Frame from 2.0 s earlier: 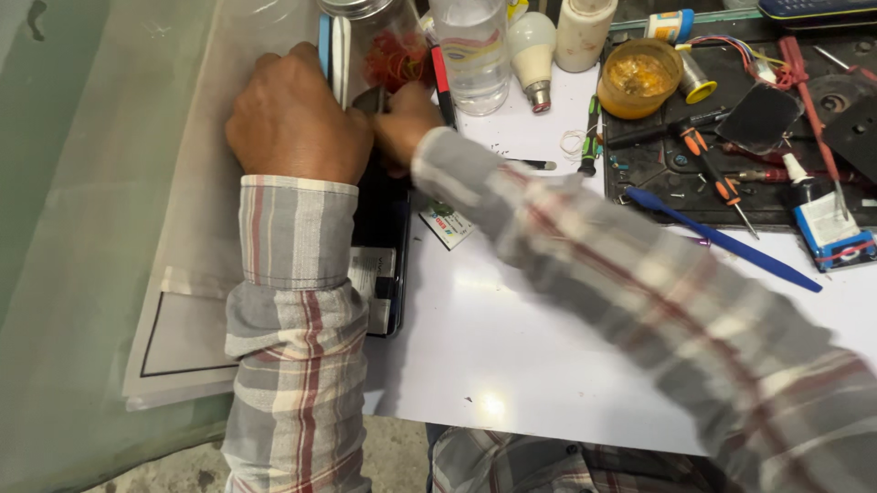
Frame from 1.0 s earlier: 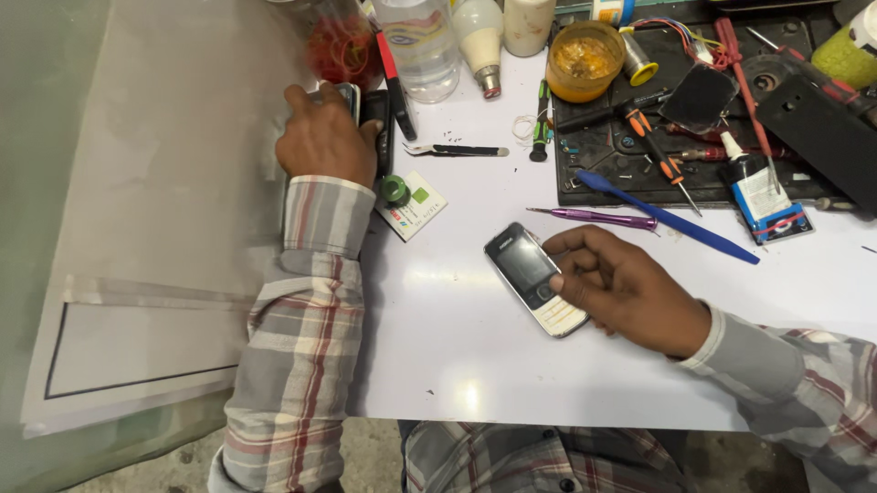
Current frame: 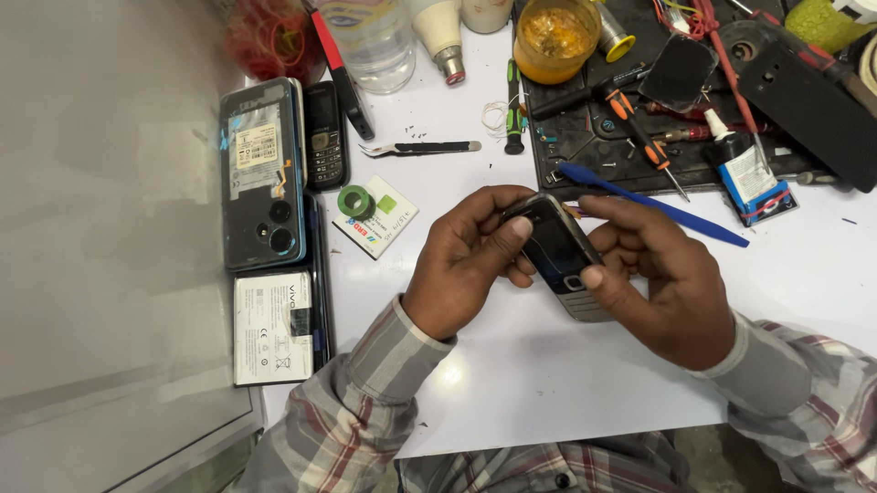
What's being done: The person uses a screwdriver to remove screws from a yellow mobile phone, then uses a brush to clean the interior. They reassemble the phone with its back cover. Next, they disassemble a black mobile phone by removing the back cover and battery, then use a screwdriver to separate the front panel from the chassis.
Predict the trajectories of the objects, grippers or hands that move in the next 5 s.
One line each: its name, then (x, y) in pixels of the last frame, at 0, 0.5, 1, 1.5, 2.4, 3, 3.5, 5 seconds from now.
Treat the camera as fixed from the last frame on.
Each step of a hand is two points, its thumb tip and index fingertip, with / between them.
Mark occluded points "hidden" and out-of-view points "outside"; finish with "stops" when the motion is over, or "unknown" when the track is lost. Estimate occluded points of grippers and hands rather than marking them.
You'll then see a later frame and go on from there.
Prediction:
black keypad phone body: (562, 257) (554, 258) (544, 235) (533, 242) (506, 224) (521, 232) (530, 238) (551, 252)
black phone back cover: hidden hidden hidden hidden (579, 215) (463, 159) stops
left hand: (523, 221)/(538, 201) (536, 236)/(529, 186) (513, 223)/(499, 154) (523, 234)/(500, 159) (459, 203)/(504, 147) (474, 208)/(525, 159) (488, 219)/(528, 164) (501, 236)/(514, 186)
right hand: (589, 279)/(588, 206) (570, 309)/(578, 228) (596, 297)/(581, 232) (592, 303)/(579, 251) (616, 225)/(601, 211) (607, 251)/(593, 221) (607, 255)/(593, 236) (578, 308)/(559, 245)

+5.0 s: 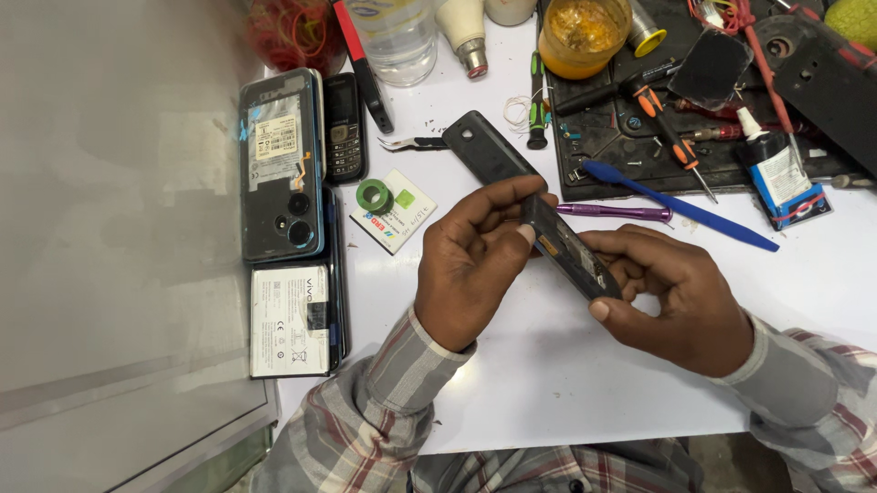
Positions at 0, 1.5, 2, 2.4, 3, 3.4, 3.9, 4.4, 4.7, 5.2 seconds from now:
black keypad phone body: (571, 252) (571, 255) (571, 256) (571, 252) (569, 241) (543, 257) (553, 278) (562, 276) (559, 277) (546, 268)
left hand: (521, 234)/(535, 183) (513, 241)/(533, 187) (519, 241)/(535, 189) (534, 253)/(539, 186) (574, 278)/(546, 179) (538, 226)/(548, 171) (543, 218)/(574, 258) (556, 225)/(583, 262) (544, 222)/(579, 259) (531, 205)/(567, 237)
right hand: (597, 309)/(579, 245) (596, 317)/(579, 253) (595, 322)/(578, 254) (592, 316)/(578, 255) (596, 297)/(577, 258) (602, 238)/(596, 243) (595, 197)/(591, 187) (591, 191)/(586, 182) (599, 198)/(596, 185) (604, 177)/(581, 182)

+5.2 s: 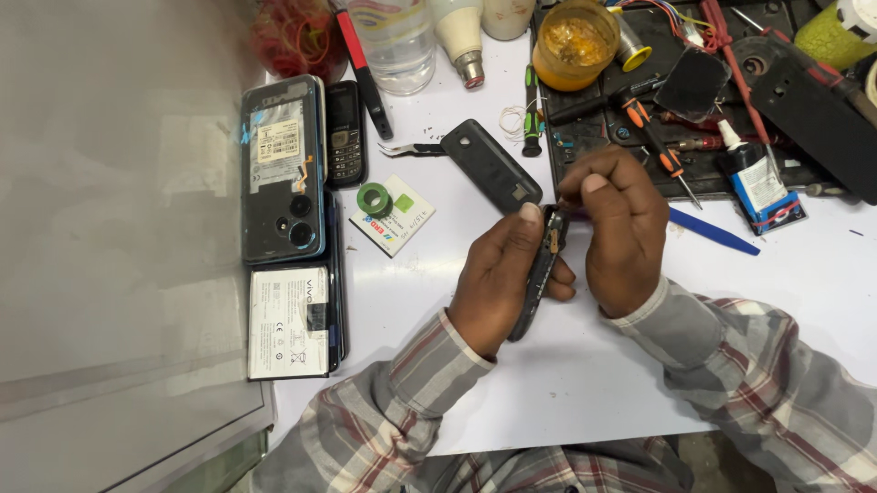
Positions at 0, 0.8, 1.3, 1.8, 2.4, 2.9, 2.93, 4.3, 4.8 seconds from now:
black keypad phone body: (541, 271) (538, 229) (532, 235) (540, 236) (537, 228) (526, 254) (526, 254) (517, 242) (514, 238)
left hand: (527, 210)/(561, 242) (532, 216)/(543, 222) (517, 206)/(529, 227) (536, 222)/(533, 198) (533, 232)/(518, 173) (515, 206)/(518, 194) (515, 207)/(518, 195) (505, 201)/(501, 193) (509, 200)/(500, 189)
right hand: (596, 183)/(575, 188) (558, 204)/(560, 176) (557, 201)/(574, 168) (578, 186)/(574, 160) (541, 215)/(533, 174) (531, 241)/(520, 195) (531, 241)/(521, 195) (535, 244)/(544, 260) (527, 235)/(524, 244)

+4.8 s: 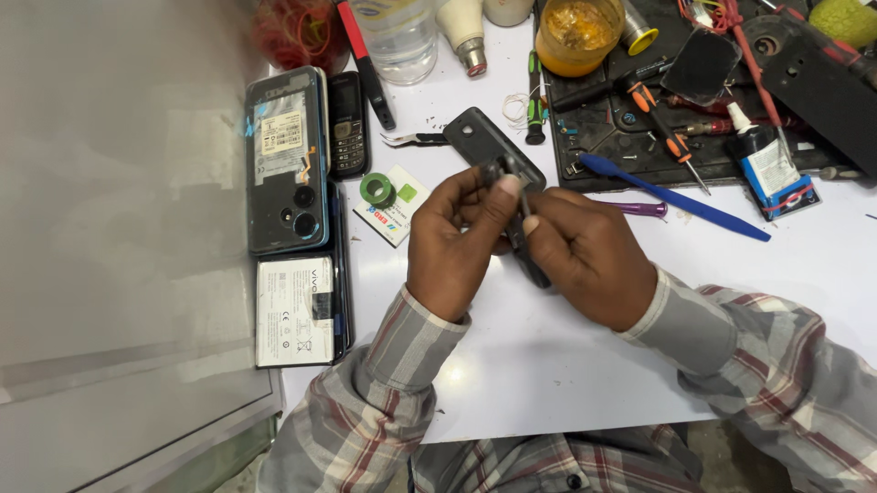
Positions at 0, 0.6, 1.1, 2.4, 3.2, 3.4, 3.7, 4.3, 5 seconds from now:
black keypad phone body: (518, 227) (497, 200) (572, 255) (579, 247) (540, 219) (518, 207) (510, 203) (498, 202) (522, 266)
phone front panel with keypad: hidden hidden hidden hidden (610, 224) (619, 220) (635, 238) (628, 269) (665, 243)
purple screwdriver: (630, 208) (630, 208) (630, 208) (630, 208) (630, 208) (630, 208) (630, 208) (564, 235) (602, 201)
left hand: (512, 188)/(504, 178) (481, 176)/(452, 128) (551, 249)/(527, 184) (563, 270)/(563, 207) (498, 205)/(542, 179) (471, 183)/(524, 164) (466, 178)/(515, 160) (457, 178)/(500, 159) (531, 228)/(521, 203)
right hand: (530, 224)/(528, 232) (532, 234)/(505, 183) (561, 187)/(532, 162) (579, 154)/(558, 164) (635, 120)/(588, 134) (617, 127)/(587, 143) (587, 165)/(585, 164) (557, 254)/(560, 225) (601, 218)/(609, 191)

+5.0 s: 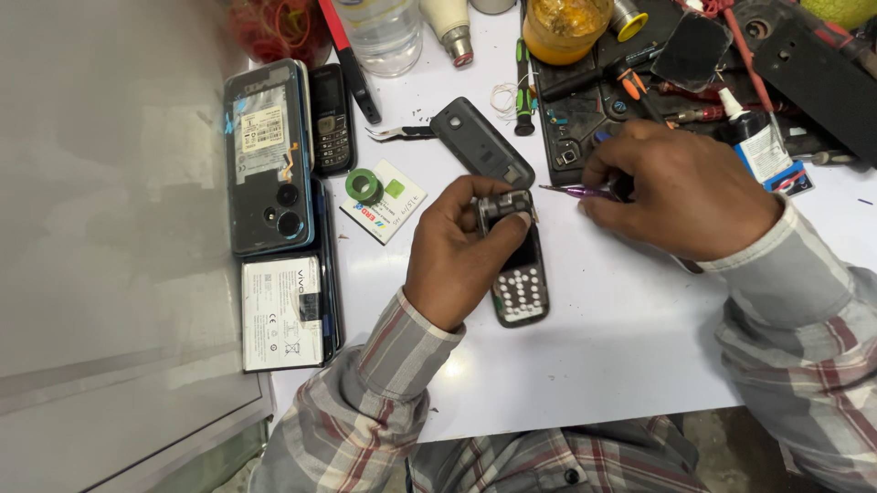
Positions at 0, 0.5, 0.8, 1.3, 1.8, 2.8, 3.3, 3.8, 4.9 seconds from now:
black keypad phone body: (514, 260) (568, 288) (572, 288) (562, 288) stops
black phone back cover: (482, 144) (482, 144) (482, 144) (482, 144) (482, 144) (470, 135) (499, 128) (503, 112) (475, 160)
phone front panel with keypad: (658, 233) (675, 223) (663, 158) (565, 162) (502, 161) (433, 171) (424, 173) (438, 174) (441, 167)
left hand: (522, 221)/(512, 196) (543, 307)/(550, 225) (544, 312)/(535, 242) (522, 203)/(508, 181) (457, 179)/(440, 124) (418, 172)/(425, 185) (401, 176)/(412, 179) (417, 177)/(429, 190) (451, 173)/(458, 176)
right hand: (592, 210)/(600, 182) (600, 183)/(620, 158) (705, 55)/(675, 85) (648, 102)/(618, 111) (519, 217)/(529, 155) (499, 149)/(521, 149) (514, 157)/(524, 147) (560, 125)/(536, 151) (495, 239)/(503, 151)

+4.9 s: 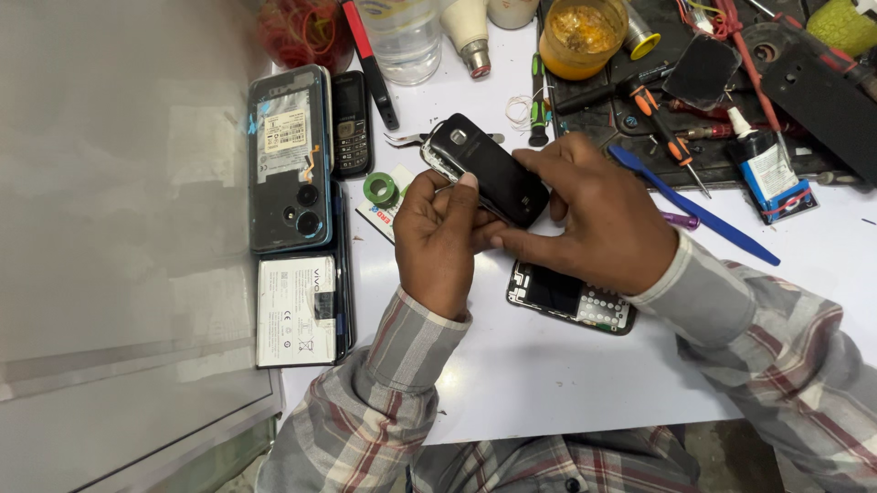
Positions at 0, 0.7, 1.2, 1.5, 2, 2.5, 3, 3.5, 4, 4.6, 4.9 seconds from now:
black keypad phone body: (570, 297) (570, 297) (570, 297) (570, 297) (570, 297) (570, 297) (570, 297) (571, 277) (567, 266) (567, 253) (564, 261)
black phone back cover: (489, 168) (484, 119) (470, 100) (468, 106) (457, 117) (459, 91) (460, 100) stops
phone front panel with keypad: (459, 173) (455, 136) (461, 122) (460, 124) (447, 103) (447, 103) hidden hidden hidden hidden hidden
purple screwdriver: (678, 219) (678, 219) (678, 219) (678, 219) (678, 219) (678, 219) (678, 219) (678, 219) (678, 219) (678, 219) (631, 211)
left hand: (465, 180)/(472, 183) (503, 196)/(504, 181) (523, 211)/(520, 199) (526, 214)/(526, 205) (526, 215)/(527, 210) (526, 219)/(527, 211) (541, 330)/(577, 246) (530, 297)/(555, 217) (534, 289)/(557, 205) (556, 302)/(552, 218) (546, 299)/(546, 237)
right hand: (506, 246)/(517, 161) (515, 174)/(517, 100) (498, 151)/(495, 75) (490, 134)/(495, 82) (488, 121)/(494, 98) (495, 101)/(495, 88) (610, 178)/(608, 155) (640, 245)/(636, 224) (609, 261)/(609, 243) (687, 187)/(686, 172) (653, 226)/(657, 200)

